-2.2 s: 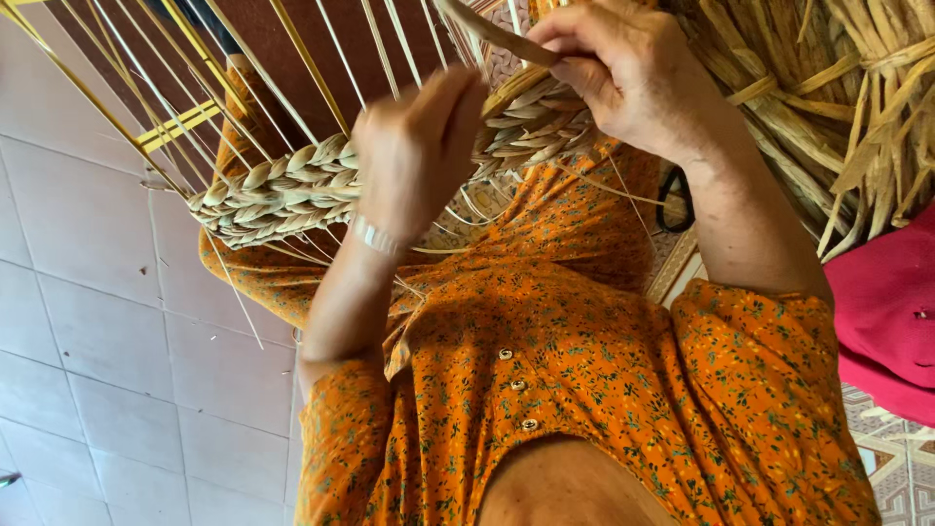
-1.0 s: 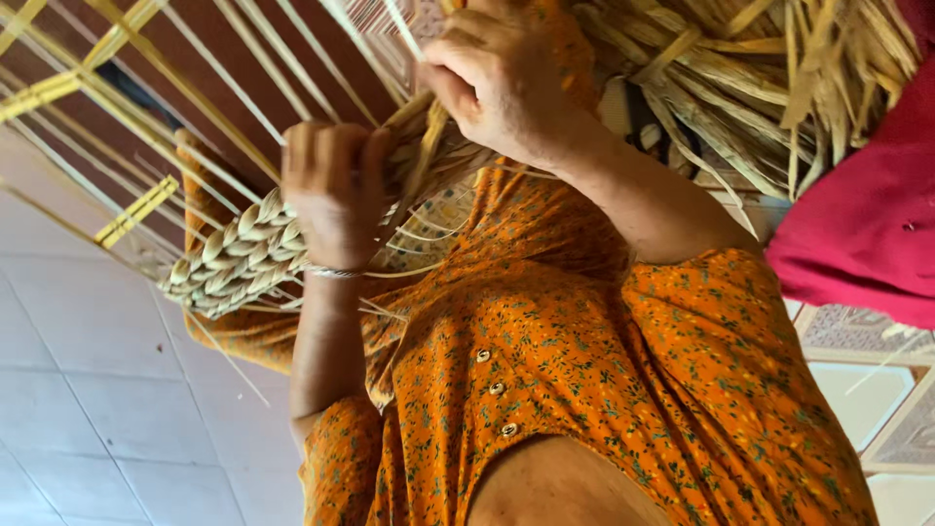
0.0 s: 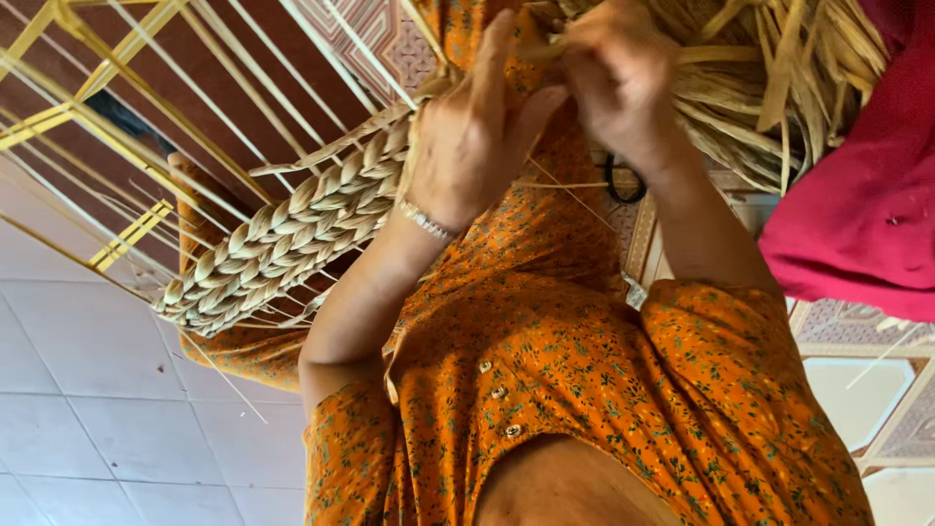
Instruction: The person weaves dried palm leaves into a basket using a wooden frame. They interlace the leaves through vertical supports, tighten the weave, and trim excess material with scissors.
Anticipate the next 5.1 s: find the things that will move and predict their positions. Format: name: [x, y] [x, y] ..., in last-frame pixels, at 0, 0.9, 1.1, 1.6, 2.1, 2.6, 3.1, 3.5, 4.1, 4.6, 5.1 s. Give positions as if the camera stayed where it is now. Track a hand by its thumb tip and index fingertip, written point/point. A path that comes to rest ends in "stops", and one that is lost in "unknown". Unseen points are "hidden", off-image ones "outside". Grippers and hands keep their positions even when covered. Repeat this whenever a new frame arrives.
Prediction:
woven basket on yellow frame: [278, 168] [278, 168] [278, 168] [278, 168] [263, 180] [276, 177] [276, 183] [270, 182] [285, 173] [279, 169] [293, 174]
tan dried leaf strand: [383, 164] [383, 164] [383, 164] [383, 164] [383, 164] [385, 125] [241, 108] [328, 64] [302, 138] [299, 139] [273, 154]
long dried leaf strand: [541, 53] outside outside [94, 255] [132, 224] [135, 253] [135, 253] [135, 253] [275, 246] [164, 335] [90, 208]
left hand: [536, 104]/[492, 37] outside outside [288, 102]/[269, 105] [364, 97]/[344, 92] [384, 191]/[346, 161] [276, 166]/[273, 150] [326, 67]/[321, 66] [302, 145]/[248, 120] [312, 192]/[275, 163] [235, 157]/[220, 145]
right hand: [584, 42]/[574, 45] [577, 50]/[581, 22] [457, 53]/[442, 39] [376, 62]/[374, 64] [411, 95]/[410, 94] [370, 55]/[363, 24] [378, 101]/[375, 93] [391, 80]/[387, 77] [355, 101]/[361, 100] [328, 58]/[315, 33] [329, 108]/[323, 96]

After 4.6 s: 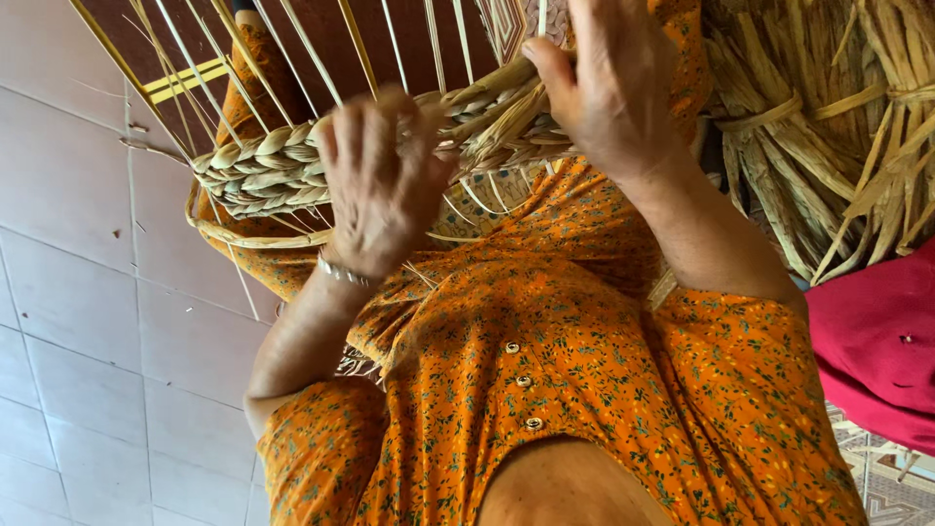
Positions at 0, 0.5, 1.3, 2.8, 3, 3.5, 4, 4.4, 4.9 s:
woven basket on yellow frame: [387, 117] [398, 127] [400, 121] [401, 119] [404, 121] [415, 127] [423, 113] [422, 115] [413, 115]
tan dried leaf strand: [467, 95] [475, 101] [351, 145] [282, 221] [291, 235] [425, 102] [395, 117] stops
long dried leaf strand: [292, 243] [293, 92] [193, 190] [440, 46] [464, 41] [424, 204] [454, 165] [274, 91] [314, 58]
left hand: [454, 151]/[442, 110] [435, 91]/[434, 75] [419, 133]/[476, 127] [496, 55]/[474, 34] [443, 41]/[459, 47] [436, 100]/[407, 97] [436, 178]/[425, 153] [391, 99]/[390, 84] [379, 25]/[416, 43]
right hand: [538, 28]/outside [514, 76]/[517, 62] [520, 48]/[521, 59] [514, 88]/[524, 71] [514, 72]/[522, 65] [481, 80]/[497, 85] [482, 43]/[467, 43] [468, 80]/[473, 78] [479, 66]/[484, 62]

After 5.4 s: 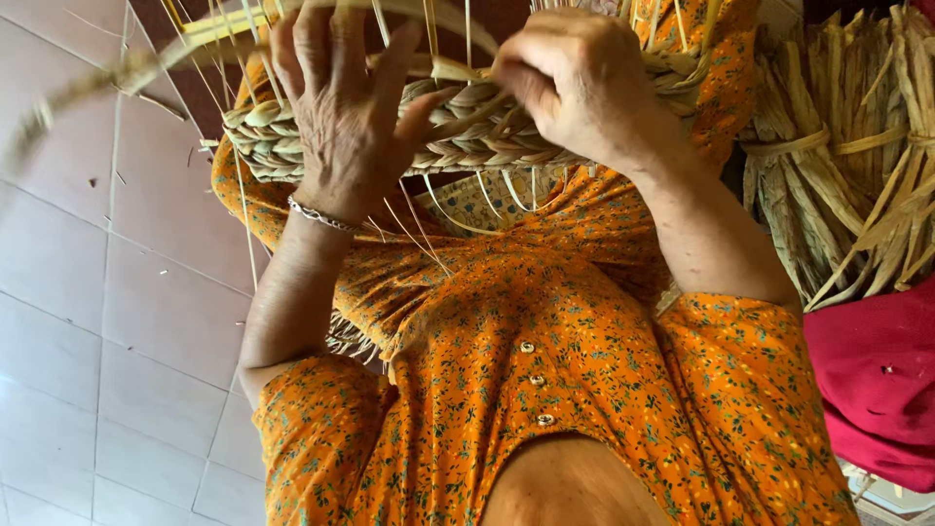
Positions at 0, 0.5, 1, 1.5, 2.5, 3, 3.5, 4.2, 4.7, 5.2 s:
woven basket on yellow frame: [453, 95] [471, 88] [472, 91] [472, 93] [471, 90] [481, 74] [481, 67] [487, 89] stops
tan dried leaf strand: [460, 117] [460, 117] [414, 74] [383, 55] [476, 68] [505, 72] [474, 69] [429, 66] hidden hidden
long dried leaf strand: [190, 44] [419, 77] [419, 77] [316, 170] [451, 171] stops
thick dried leaf strand: hidden hidden hidden hidden hidden hidden hidden [92, 131] [312, 107] [308, 90]
left hand: [438, 96]/[397, 55] [432, 167]/[401, 113] [386, 76]/[385, 54] [466, 75]/[478, 75] [461, 74]/[455, 70] [435, 82]/[431, 88] [446, 73]/[443, 57] [100, 92]/[95, 72] [469, 52]/[454, 38] [507, 72]/[479, 52]
right hand: [512, 67]/[520, 71] [531, 35]/outside [500, 80]/[508, 70] [520, 87]/[521, 73] [519, 92]/[525, 70] [816, 104]/[843, 89] [833, 3]/[816, 27] [553, 45]/[549, 31] [515, 59]/[521, 62] [516, 38]/[517, 39]

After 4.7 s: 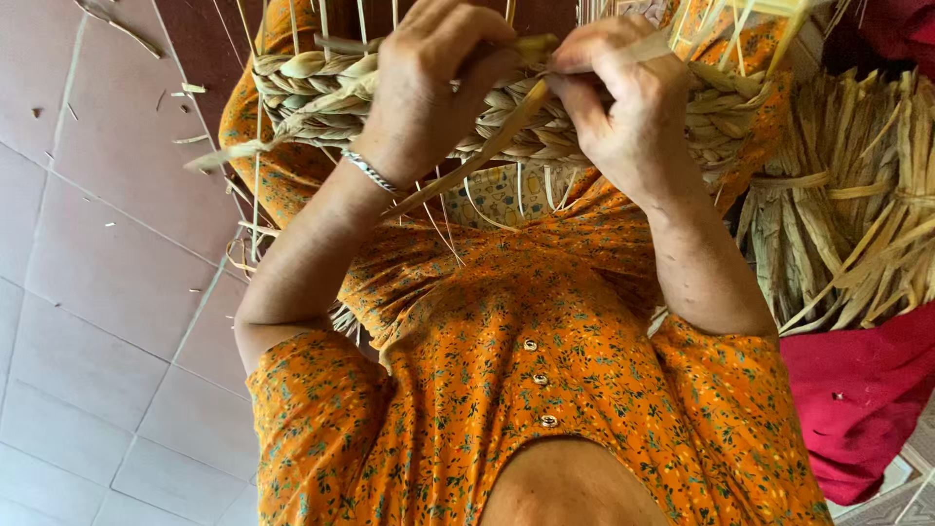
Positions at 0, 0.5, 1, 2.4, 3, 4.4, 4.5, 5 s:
woven basket on yellow frame: [504, 91] [509, 88] [519, 80] [513, 89] [515, 89] [574, 62] [570, 63] [579, 65]
long dried leaf strand: [475, 161] [475, 161] [482, 100] hidden [429, 110] [494, 62] [482, 65] [308, 38]
thick dried leaf strand: [343, 95] [339, 76] [366, 90] [421, 21] [264, 47] [354, 80] [351, 80] [339, 84]
left hand: [513, 54]/[501, 38] [545, 78]/[520, 55] [414, 124]/[424, 104] [393, 43]/[398, 49] [201, 14]/[221, 12] [459, 102]/[467, 65] [436, 83]/[457, 42] [509, 44]/[504, 30]
right hand: [556, 66]/[564, 71] [560, 45]/[563, 46] [537, 31]/[527, 29] [540, 45]/[543, 17] [781, 96]/[757, 87] [582, 36]/[573, 14] [573, 42]/[560, 15] [571, 26]/[565, 25]

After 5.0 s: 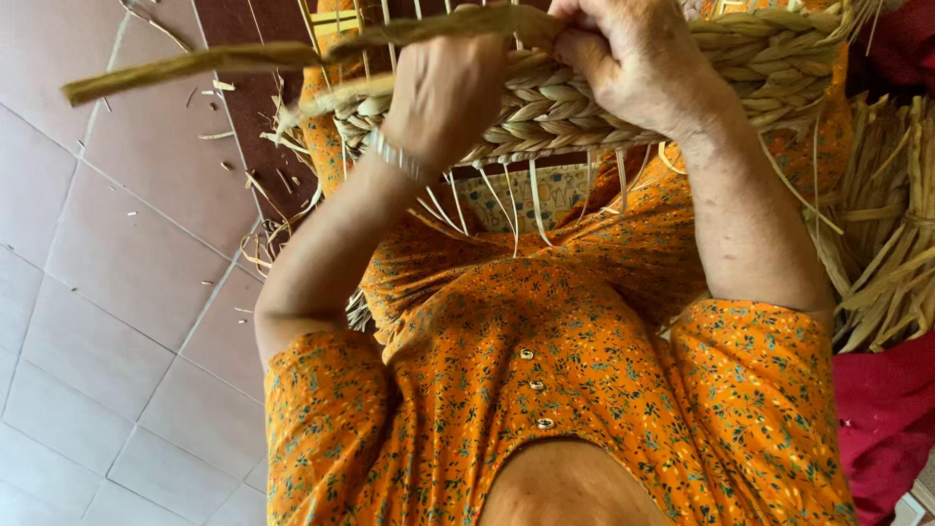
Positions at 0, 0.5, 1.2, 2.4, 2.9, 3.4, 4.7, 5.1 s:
woven basket on yellow frame: [577, 80] [586, 77] [592, 74] [598, 80] [599, 78] [622, 77] [604, 81] [604, 78]
long dried leaf strand: [314, 53] [368, 32] hidden hidden hidden hidden hidden hidden
thick dried leaf strand: [343, 96] [361, 62] [476, 108] [368, 43] [438, 82] [472, 66] [425, 154] [439, 128]
left hand: [509, 60]/[504, 47] [482, 69]/[505, 77] [489, 135]/[450, 89] [461, 87]/[494, 87] [456, 93]/[432, 87] [471, 131]/[489, 91] [409, 74]/[393, 69] [437, 155]/[405, 116]
right hand: [567, 42]/[561, 42] [537, 32]/[528, 34] [539, 19]/outside [511, 49]/[506, 48] [492, 41]/[508, 54] [522, 20]/outside [472, 56]/[484, 63] [478, 18]/[459, 20]

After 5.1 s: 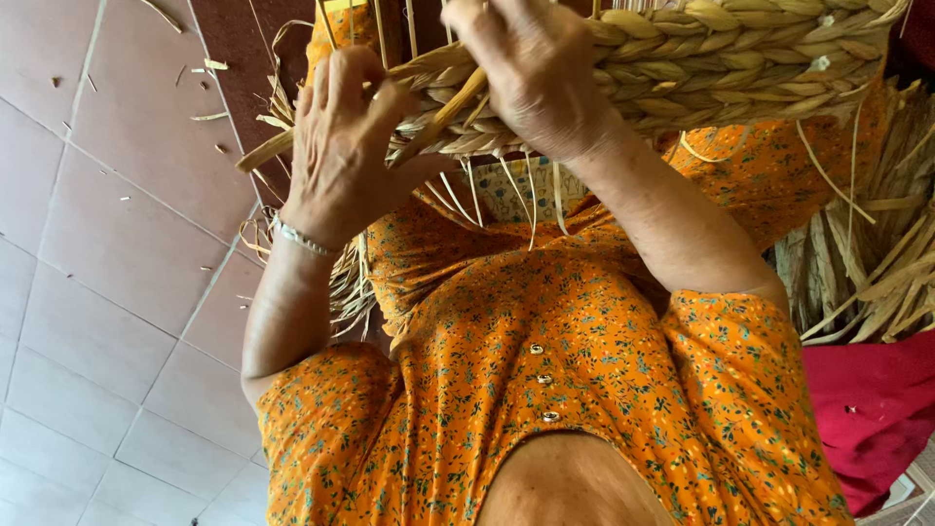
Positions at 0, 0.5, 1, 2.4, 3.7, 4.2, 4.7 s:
woven basket on yellow frame: [614, 61] [615, 72] [611, 64] [527, 57] [599, 72] [599, 72] [603, 59]
thick dried leaf strand: [438, 121] [421, 31] [215, 99] [430, 161] stops
long flat dried leaf strand: hidden hidden hidden hidden hidden [296, 42] [156, 79]
left hand: [436, 148]/[402, 107] [352, 53]/[270, 43] [435, 0]/[427, 5] [306, 84]/[305, 115] [384, 0]/outside unknown
right hand: outside/[459, 1] [463, 54]/[478, 52] [481, 42]/[475, 32] [867, 107]/[866, 103] unknown

